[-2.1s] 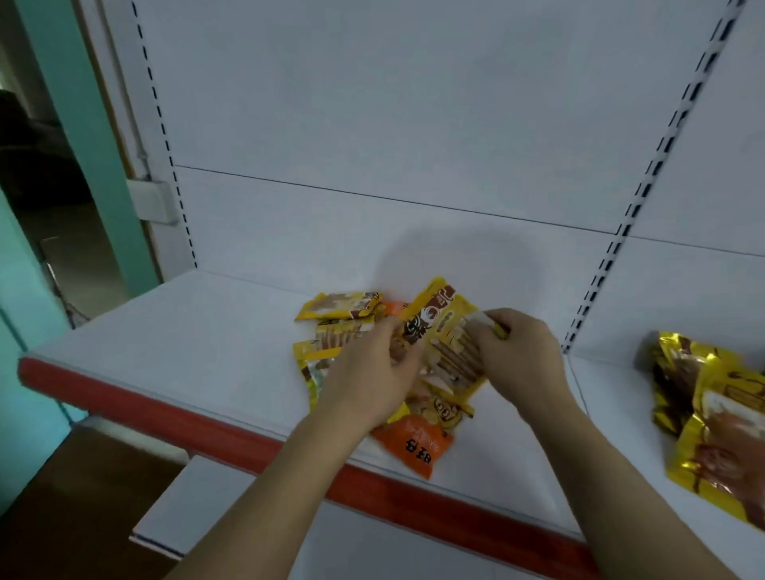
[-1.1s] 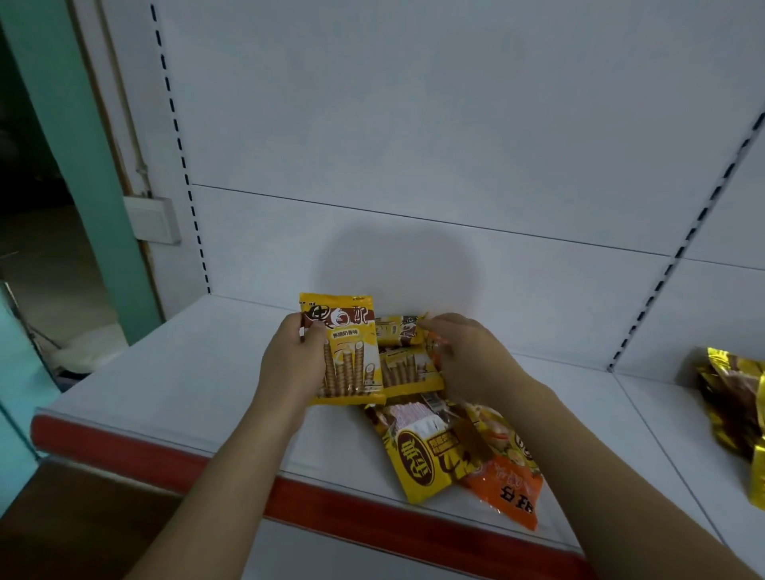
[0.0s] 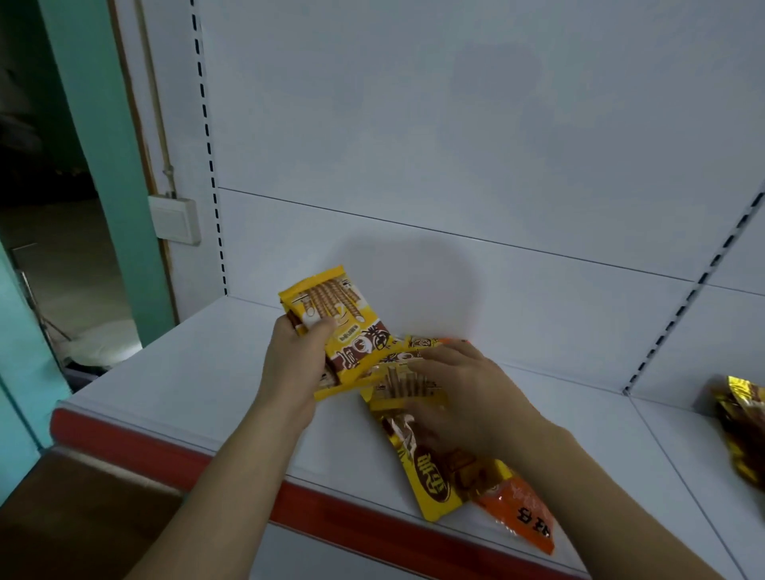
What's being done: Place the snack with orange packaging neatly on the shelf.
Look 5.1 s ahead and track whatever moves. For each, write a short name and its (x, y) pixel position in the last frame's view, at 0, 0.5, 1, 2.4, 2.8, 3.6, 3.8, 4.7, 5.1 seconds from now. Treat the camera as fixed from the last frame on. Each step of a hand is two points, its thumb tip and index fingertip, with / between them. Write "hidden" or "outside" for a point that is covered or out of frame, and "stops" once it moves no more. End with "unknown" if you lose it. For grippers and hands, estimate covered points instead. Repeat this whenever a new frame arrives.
yellow wafer stick packet: (338, 380) (333, 384) (499, 361) hidden hidden hidden hidden hidden hidden
yellow wafer stick packet: (338, 324) (328, 328) (477, 319) hidden hidden hidden hidden hidden hidden
yellow wafer stick packet: (400, 381) (458, 315) (505, 342) outside hidden hidden hidden hidden hidden
orange snack packet: (514, 500) (514, 500) (514, 500) (514, 500) (514, 500) (514, 500) (517, 489) (432, 359) (449, 328)
orange snack packet: hidden (483, 397) (483, 397) (483, 397) (483, 397) (483, 397) (483, 397) (480, 385) (473, 358)
gold meat snack packet: (433, 460) (433, 460) (433, 460) (433, 460) (433, 460) (433, 460) (438, 445) stops
left hand: (333, 318)/(325, 309) (320, 318)/(311, 309) (512, 322)/(494, 322) outside outside (478, 447)/(452, 394) (450, 466)/(443, 405) (427, 353)/(413, 343) (452, 320)/(463, 335)
right hand: (406, 392)/(405, 361) (479, 322)/(472, 316) (547, 395)/(541, 371) outside outside (500, 456)/(502, 405) (497, 468)/(511, 446) (492, 399)/(508, 404) (500, 345)/(497, 339)

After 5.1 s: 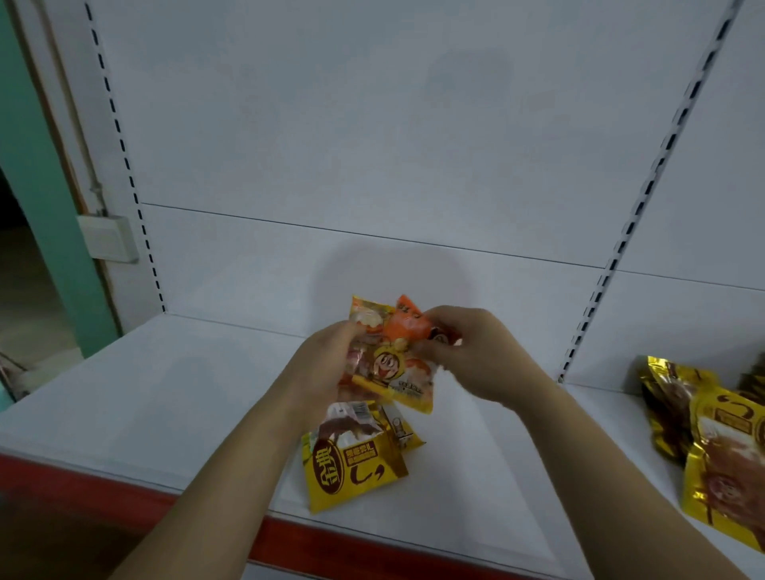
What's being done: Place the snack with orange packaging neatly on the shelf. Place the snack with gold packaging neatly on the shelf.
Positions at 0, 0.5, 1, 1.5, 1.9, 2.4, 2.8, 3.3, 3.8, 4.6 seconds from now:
orange snack packet: (366, 329) (288, 331) (326, 324) (625, 397) hidden hidden hidden hidden hidden hidden
orange snack packet: (396, 358) (331, 344) (373, 342) (656, 420) outside hidden hidden hidden hidden hidden
orange snack packet: (381, 359) (379, 363) (430, 327) (697, 426) outside outside outside outside outside hidden
left hand: (370, 321)/(384, 335) (319, 329)/(316, 331) (364, 320)/(351, 317) (750, 418)/(666, 396) outside outside outside outside outside (620, 527)/(554, 474)
right hand: (416, 343)/(412, 336) (375, 366)/(365, 353) (431, 339)/(439, 343) (715, 460)/(694, 448) outside outside outside outside outside (672, 534)/(631, 440)

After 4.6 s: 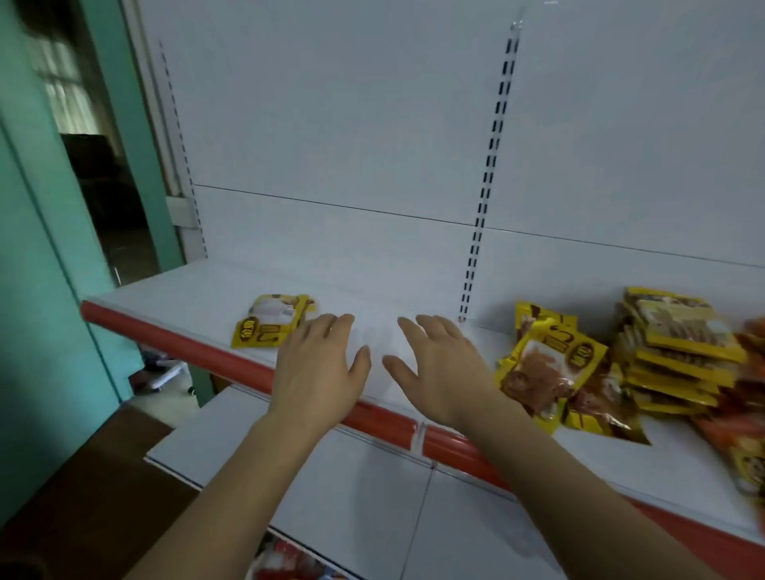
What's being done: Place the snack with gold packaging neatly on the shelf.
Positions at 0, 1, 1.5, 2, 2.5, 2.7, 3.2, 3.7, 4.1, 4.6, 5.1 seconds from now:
yellow wafer stick packet: (308, 306) (285, 307) (284, 309) (316, 315) (356, 340) (384, 357) (449, 315) (685, 312) (666, 309) (678, 316) (678, 316)
gold meat snack packet: (270, 321) (271, 271) (399, 282) (515, 362) (494, 364) (488, 368) (488, 368) (488, 368) (488, 368) (494, 371) (486, 371)
left hand: (360, 347)/(344, 324) (265, 264)/(272, 277) (336, 271)/(335, 288) (334, 304)/(304, 300) (360, 325)/(336, 299) (370, 332)/(347, 333) (434, 281)/(429, 278) (657, 304)/(644, 286) (664, 312)/(654, 293) (491, 316)/(478, 325) (485, 343)/(471, 348)
right hand: (388, 353)/(403, 314) (306, 309)/(309, 310) (411, 296)/(414, 305) (558, 370)/(575, 370) (477, 350)/(494, 341) (450, 346)/(468, 337) (465, 332)/(484, 308) (735, 313)/(730, 295) (703, 310)/(693, 315) (569, 337)/(571, 331) (537, 367)/(555, 355)

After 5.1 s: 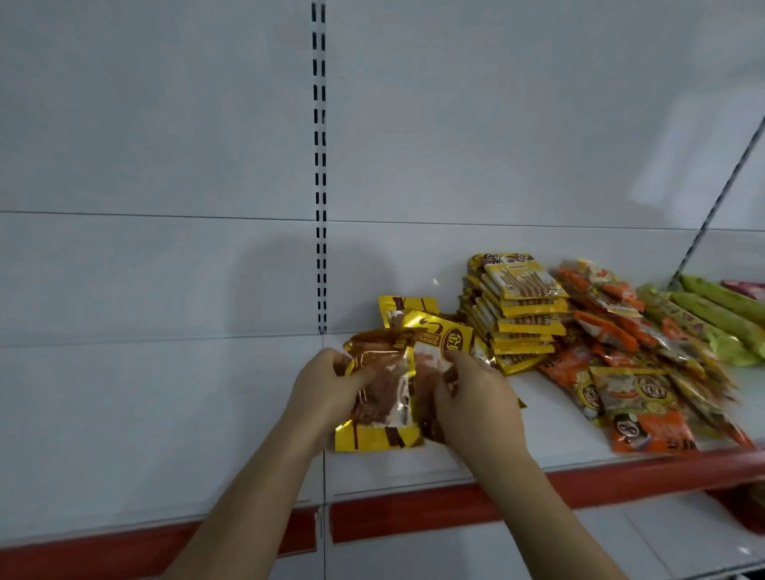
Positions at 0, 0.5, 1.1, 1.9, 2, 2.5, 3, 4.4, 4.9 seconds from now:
gold meat snack packet: (379, 390) (353, 362) (370, 361) (185, 373) (99, 389) outside outside hidden hidden
gold meat snack packet: (435, 371) (424, 378) (417, 348) hidden hidden hidden hidden hidden hidden
gold meat snack packet: hidden hidden hidden (322, 383) (322, 383) (322, 383) (322, 383) (322, 383) (350, 370)
left hand: (372, 361)/(357, 371) (345, 344)/(349, 348) (356, 343)/(369, 345) (166, 335)/(189, 336) (79, 346)/(110, 352) outside outside (296, 371)/(293, 351) (389, 361)/(378, 374)
right hand: (433, 374)/(443, 352) (429, 371)/(453, 369) (441, 329)/(438, 334) (211, 374)/(219, 385) (140, 388)/(143, 406) outside outside (329, 370)/(372, 338) (380, 385)/(395, 377)

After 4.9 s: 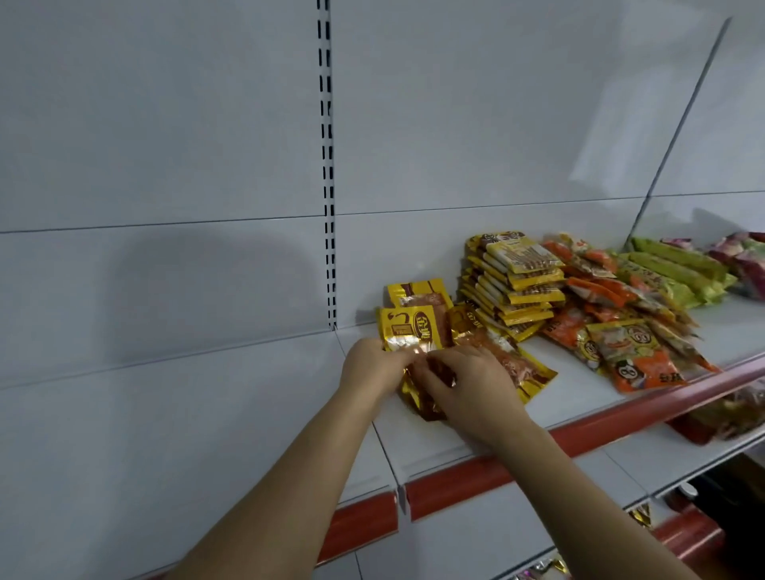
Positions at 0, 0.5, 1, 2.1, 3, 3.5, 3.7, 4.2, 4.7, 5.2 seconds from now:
gold meat snack packet: (414, 356) (384, 363) (348, 389) hidden outside outside outside outside hidden hidden
gold meat snack packet: (506, 355) (470, 361) (463, 349) outside outside outside outside outside outside outside
left hand: (419, 345)/(408, 360) (354, 332)/(365, 331) (319, 348)/(336, 349) outside outside outside outside outside outside outside
right hand: (418, 369)/(426, 359) (499, 357)/(488, 361) (449, 353)/(463, 369) outside outside outside outside outside outside outside

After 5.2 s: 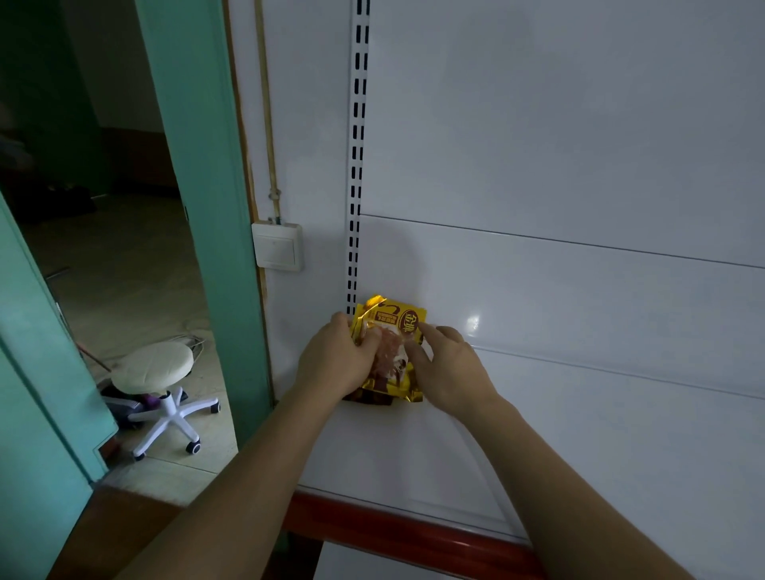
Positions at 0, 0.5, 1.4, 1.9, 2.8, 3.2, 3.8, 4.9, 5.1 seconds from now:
gold meat snack packet: (388, 347) (394, 350) hidden hidden hidden hidden hidden (408, 351) (408, 351)
gold meat snack packet: hidden hidden hidden hidden outside outside outside outside (675, 496)
left hand: (376, 324)/(352, 319) (404, 331)/(383, 314) outside outside outside outside outside outside (724, 460)/(663, 433)
right hand: (410, 337)/(418, 327) (437, 353)/(459, 319) outside outside outside outside outside outside outside/(763, 435)

